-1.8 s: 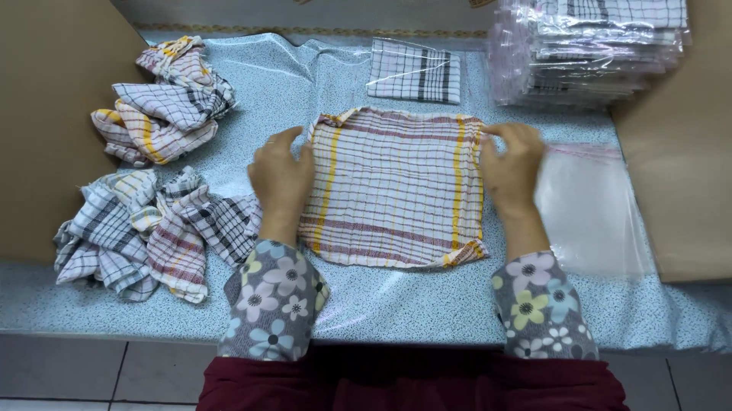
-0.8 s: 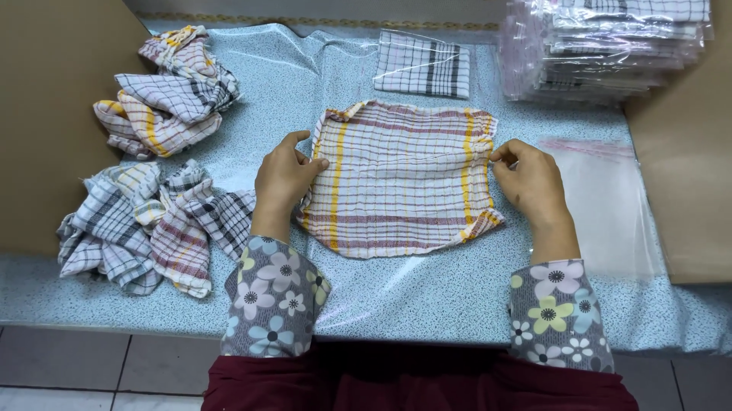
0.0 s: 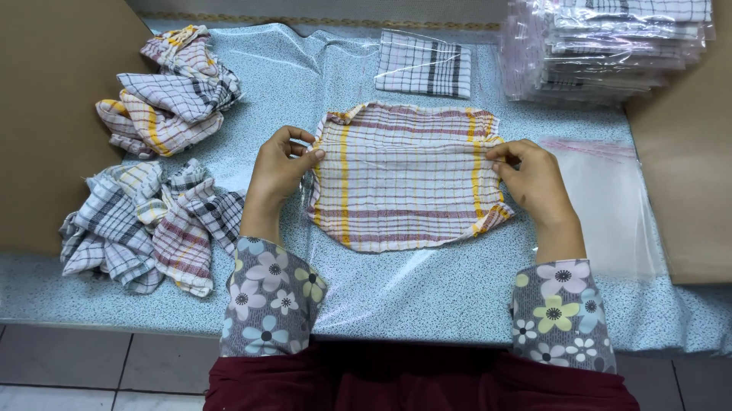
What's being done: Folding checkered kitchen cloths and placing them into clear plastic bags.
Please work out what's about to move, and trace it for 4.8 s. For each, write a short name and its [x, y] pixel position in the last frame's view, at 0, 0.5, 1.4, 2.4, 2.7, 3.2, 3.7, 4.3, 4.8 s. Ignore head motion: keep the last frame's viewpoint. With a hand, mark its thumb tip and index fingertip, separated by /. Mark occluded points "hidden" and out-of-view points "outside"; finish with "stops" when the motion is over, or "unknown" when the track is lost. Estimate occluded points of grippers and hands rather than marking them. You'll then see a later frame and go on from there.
white checkered cloth with yellow and maroon stripes: [408, 171] [413, 168] [424, 173] [418, 183] [430, 180] [419, 168] [446, 154] [447, 155] [462, 157]
left hand: [319, 156]/[312, 139] [323, 154]/[318, 133] [316, 124]/[317, 116] [358, 147]/[355, 146] [321, 141]/[338, 132] [355, 184]/[350, 137] [382, 182]/[378, 156] [387, 190]/[379, 128] [387, 171]/[382, 153]
right hand: [497, 167]/[491, 156] [505, 162]/[499, 144] [525, 135]/[536, 117] [471, 179]/[474, 162] [527, 184]/[535, 153] [438, 184]/[428, 172] [427, 176]/[416, 175] [416, 149]/[402, 146] [416, 159]/[407, 161]

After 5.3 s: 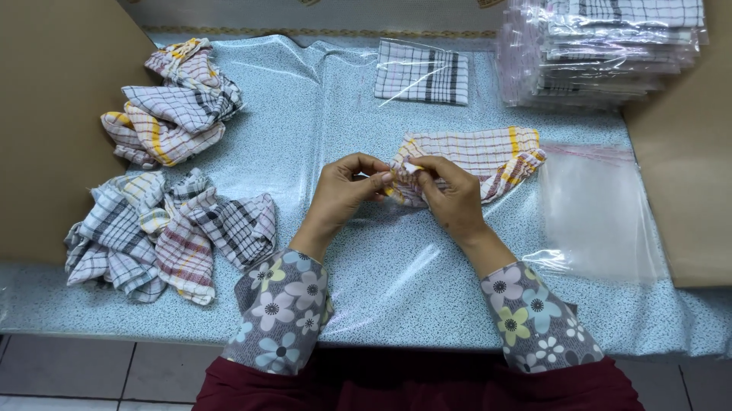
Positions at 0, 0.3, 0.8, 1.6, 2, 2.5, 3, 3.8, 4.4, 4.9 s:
white checkered cloth with yellow and maroon stripes: [467, 160] [469, 160] [468, 161] [428, 166] [377, 185] [368, 119] [365, 140] [359, 172] [357, 168] [381, 159]
left hand: [391, 176]/[386, 168] [391, 189]/[395, 164] [396, 175]/[393, 169] [338, 147]/[338, 144] [265, 126]/[258, 124] [265, 141]/[262, 134] [413, 209]/[425, 160] [401, 182]/[411, 191] [401, 189]/[415, 178] [405, 192]/[409, 182]
right hand: [420, 173]/[412, 164] [424, 167]/[413, 170] [395, 191]/[399, 177] [412, 187]/[409, 180] [446, 214]/[446, 198] [463, 187]/[455, 177] [437, 189]/[428, 181] [416, 196]/[414, 179] [415, 183]/[420, 175] [477, 143]/[479, 142]

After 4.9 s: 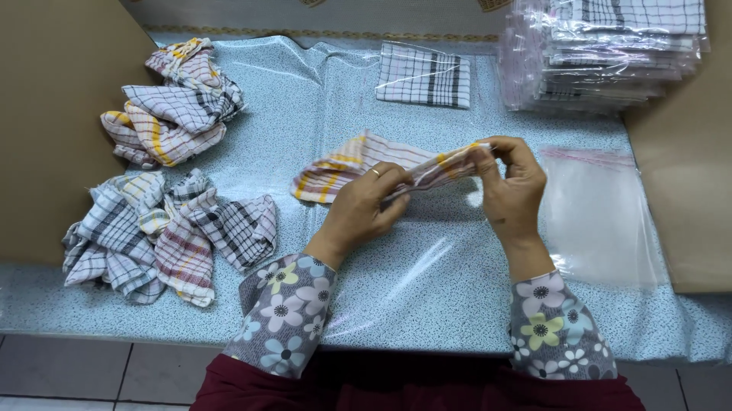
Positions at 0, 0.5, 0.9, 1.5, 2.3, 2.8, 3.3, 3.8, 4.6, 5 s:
white checkered cloth with yellow and maroon stripes: [383, 163] [474, 172] [469, 162] [445, 162] [464, 179] [403, 193] stops
left hand: [407, 196]/[411, 186] [399, 196]/[400, 189] [360, 177]/[366, 168] [320, 151]/[330, 153] [341, 185]/[338, 175] [306, 165]/[298, 152] [404, 187]/[411, 177] [402, 189]/[379, 151] [395, 189]/[380, 156] [351, 160]/[351, 149]
right hand: [480, 148]/[482, 147] [568, 120]/[571, 124] [608, 120]/[603, 126] [579, 121]/[576, 126] [605, 119]/[603, 126] [497, 152]/[500, 154] [461, 158]/[457, 148] [436, 169]/[448, 146] [407, 181]/[416, 153] [459, 159]/[462, 140]

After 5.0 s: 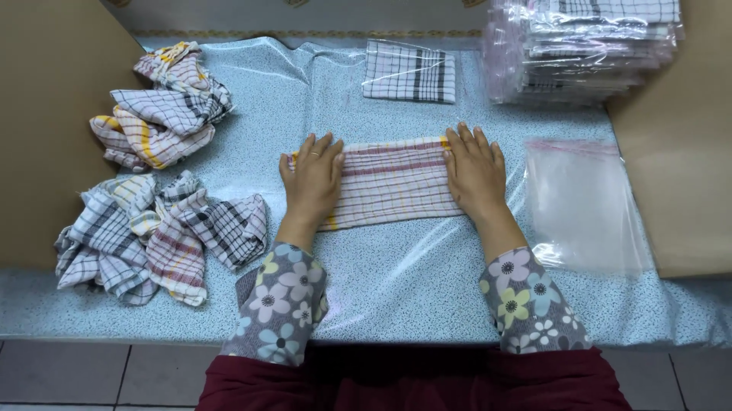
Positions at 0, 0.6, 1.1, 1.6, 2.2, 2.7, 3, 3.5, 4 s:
white checkered cloth with yellow and maroon stripes: [391, 183] [390, 181] [376, 168] [371, 174] [407, 205] [402, 185] [406, 185] [407, 177] [408, 211]
left hand: [340, 155]/[340, 145] [309, 148]/[308, 143] [284, 162]/[289, 161] [304, 181]/[321, 168] [348, 170]/[393, 166] [407, 201]/[391, 171] [366, 175]/[347, 145] [396, 188]/[382, 157] [335, 187]/[335, 180]
right hand: [446, 152]/[450, 133] [469, 159]/[471, 162] [469, 193]/[462, 183] [382, 196]/[376, 171] [401, 186]/[410, 159] [401, 163]/[413, 140] [423, 157]/[448, 133] [444, 150]/[454, 131] [467, 177]/[470, 171]

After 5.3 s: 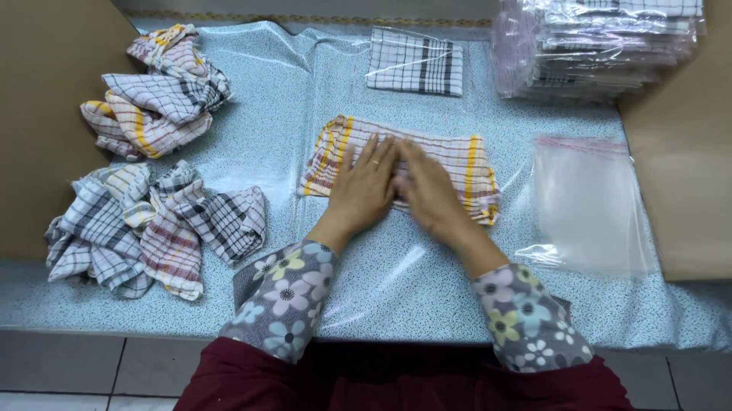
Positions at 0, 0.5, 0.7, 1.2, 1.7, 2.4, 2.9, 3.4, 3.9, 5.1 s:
white checkered cloth with yellow and maroon stripes: [400, 171] [397, 172] [387, 174] [381, 170] [402, 226] [423, 225] [423, 233] [432, 230] [441, 227] [446, 226]
left hand: [399, 179]/[398, 149] [400, 190]/[369, 139] [395, 197]/[358, 141] [417, 210]/[414, 173] [402, 232]/[415, 229] [391, 198]/[398, 190] [367, 178]/[379, 160] [376, 175]/[381, 161] [381, 186]/[383, 177] [393, 209]/[420, 181]
right hand: [396, 175]/[398, 141] [451, 169]/[466, 142] [453, 163]/[471, 161] [470, 152]/[501, 112] [415, 196]/[404, 183] [459, 138]/[459, 134] [445, 205]/[433, 198] [449, 203]/[437, 194] [453, 195]/[439, 188] [449, 174]/[438, 154]

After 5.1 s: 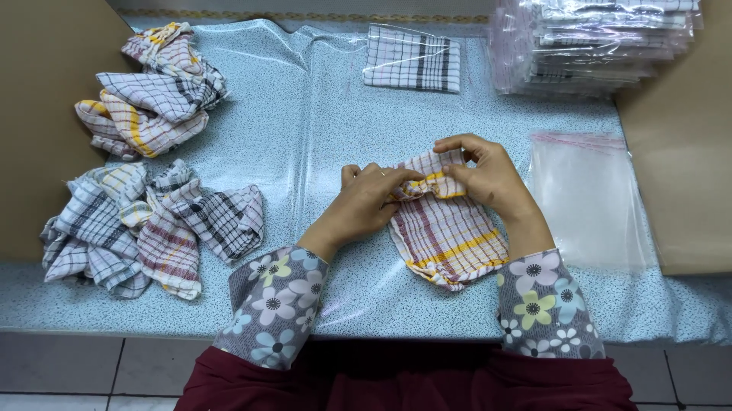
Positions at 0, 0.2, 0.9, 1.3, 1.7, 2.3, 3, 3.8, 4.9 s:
white checkered cloth with yellow and maroon stripes: [444, 223] [443, 219] [442, 220] [414, 199] [398, 168] [384, 184] [382, 183] [390, 161] [423, 172]
left hand: [391, 207]/[418, 178] [389, 205]/[418, 190] [391, 209]/[393, 210] [374, 172]/[387, 167] [370, 179]/[388, 170] [396, 182]/[382, 188] [408, 202]/[404, 194] [369, 196]/[374, 181] [373, 177]/[370, 162]
right hand: [447, 171]/[436, 151] [451, 169]/[446, 152] [455, 179]/[449, 151] [438, 168]/[428, 164] [438, 163]/[441, 162] [421, 174]/[417, 175] [428, 173]/[416, 144] [438, 166]/[436, 147] [426, 195]/[428, 178]

